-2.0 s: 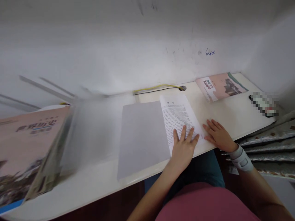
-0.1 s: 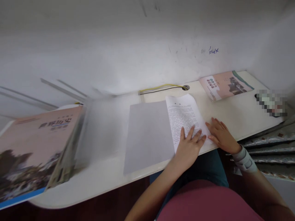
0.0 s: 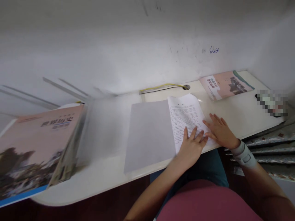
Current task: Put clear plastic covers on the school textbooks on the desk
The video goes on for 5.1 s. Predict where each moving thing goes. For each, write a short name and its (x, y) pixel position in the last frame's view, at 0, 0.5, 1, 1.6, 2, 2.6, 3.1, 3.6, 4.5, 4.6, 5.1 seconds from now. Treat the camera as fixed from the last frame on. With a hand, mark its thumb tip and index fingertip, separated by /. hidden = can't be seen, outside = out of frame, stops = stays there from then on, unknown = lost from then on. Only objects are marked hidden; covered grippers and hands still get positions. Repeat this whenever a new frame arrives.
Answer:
left hand: (202, 145)/(207, 138) (203, 147)/(207, 141) (208, 154)/(207, 142) (201, 108)/(200, 102) (201, 129)/(200, 120) (198, 152)/(201, 146) (191, 153)/(197, 145) (193, 152)/(197, 147) (203, 153)/(209, 143) stops
right hand: (205, 133)/(204, 121) (195, 101)/(194, 98) (196, 101)/(195, 99) (202, 113)/(200, 108) (208, 127)/(206, 116) (216, 132)/(215, 123) (214, 128)/(213, 119) (213, 132)/(212, 123) (212, 152)/(210, 138) (212, 150)/(212, 137) (217, 139)/(212, 136)

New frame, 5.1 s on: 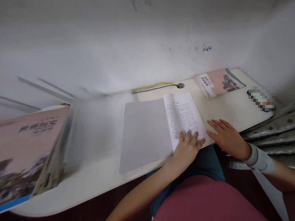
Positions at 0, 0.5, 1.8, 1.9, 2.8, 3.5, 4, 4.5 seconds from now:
clear plastic book cover: (179, 125) (178, 125) (178, 126) (178, 127) hidden (174, 129) (169, 131) (170, 132)
left hand: (197, 148)/(205, 139) (197, 148)/(205, 139) (195, 145)/(201, 134) (189, 145)/(195, 134) (199, 149)/(204, 137) (118, 140)/(119, 141) (110, 144)/(111, 148) (110, 145)/(110, 148)
right hand: (212, 135)/(206, 133) (203, 126)/(202, 122) (210, 123)/(213, 112) (209, 122)/(212, 111) unknown

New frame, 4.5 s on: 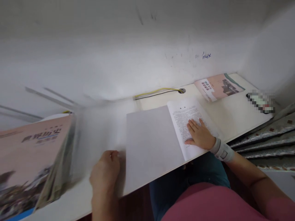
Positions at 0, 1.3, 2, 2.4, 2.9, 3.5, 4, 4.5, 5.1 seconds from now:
white and green calligraphy textbook: (173, 136) (176, 135) (198, 121) (195, 123) (195, 126) (193, 126) (194, 125) (194, 124) (190, 126)
left hand: (115, 152)/(115, 155) (136, 154)/(130, 149) (185, 125)/(184, 117) (182, 141)/(176, 132) (184, 141)/(178, 130) (200, 136)/(202, 135) (202, 133)/(202, 134) (191, 137)/(192, 137) (152, 150)/(144, 139)
right hand: (185, 143)/(187, 125) (184, 163)/(178, 145) unknown

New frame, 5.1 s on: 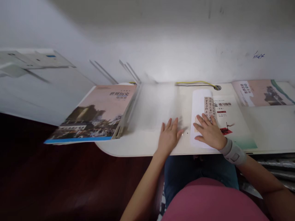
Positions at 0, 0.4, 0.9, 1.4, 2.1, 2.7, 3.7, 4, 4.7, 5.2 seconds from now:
white and green calligraphy textbook: (220, 122) (215, 122) (213, 123) (212, 123) (212, 124) (211, 123) (208, 124) stops
left hand: (182, 130)/(177, 119) (181, 129)/(175, 118) (181, 130)/(177, 118) (184, 133)/(179, 121) (182, 134)/(180, 123) (208, 154)/(212, 145) (206, 153)/(205, 146) (220, 148)/(210, 129) (203, 139)/(200, 126) (154, 131)/(157, 123)
right hand: (195, 138)/(194, 125) (185, 138)/(185, 124) (186, 149)/(181, 135) (192, 128)/(186, 125) (198, 103)/(197, 94) (204, 112)/(204, 102) (199, 119)/(198, 106) (203, 114)/(202, 103) (201, 116)/(201, 104) (199, 121)/(201, 107)

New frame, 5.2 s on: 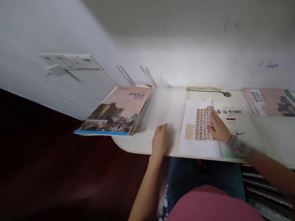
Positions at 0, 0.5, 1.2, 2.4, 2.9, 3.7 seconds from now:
right hand: (207, 126)/(210, 112) (207, 126)/(211, 112) (206, 107)/(209, 102) (205, 140)/(212, 123) (198, 144)/(204, 125) (189, 158)/(188, 158)

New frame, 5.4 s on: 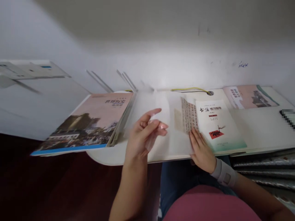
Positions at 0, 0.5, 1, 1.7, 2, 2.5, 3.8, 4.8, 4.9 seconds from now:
white and green calligraphy textbook: (210, 126) (224, 122) (220, 126) (213, 135) (202, 128) (205, 124) stops
clear plastic book cover: (189, 124) (226, 122) (220, 126) (213, 134) (202, 127) (205, 124) stops
left hand: (160, 120)/(160, 111) (214, 125)/(206, 112) (208, 102)/(205, 99) (195, 107)/(193, 109) (182, 105)/(181, 105) (202, 111)/(197, 105) (189, 112)/(187, 111) (184, 105)/(185, 101) (185, 105)/(184, 104)
right hand: (189, 151)/(189, 132) (235, 141)/(231, 134) (249, 126)/(250, 119) (248, 122)/(245, 116) (222, 108)/(224, 104) (227, 104)/(223, 101) (209, 110)/(207, 109) (212, 108)/(211, 104) (217, 107)/(215, 105)

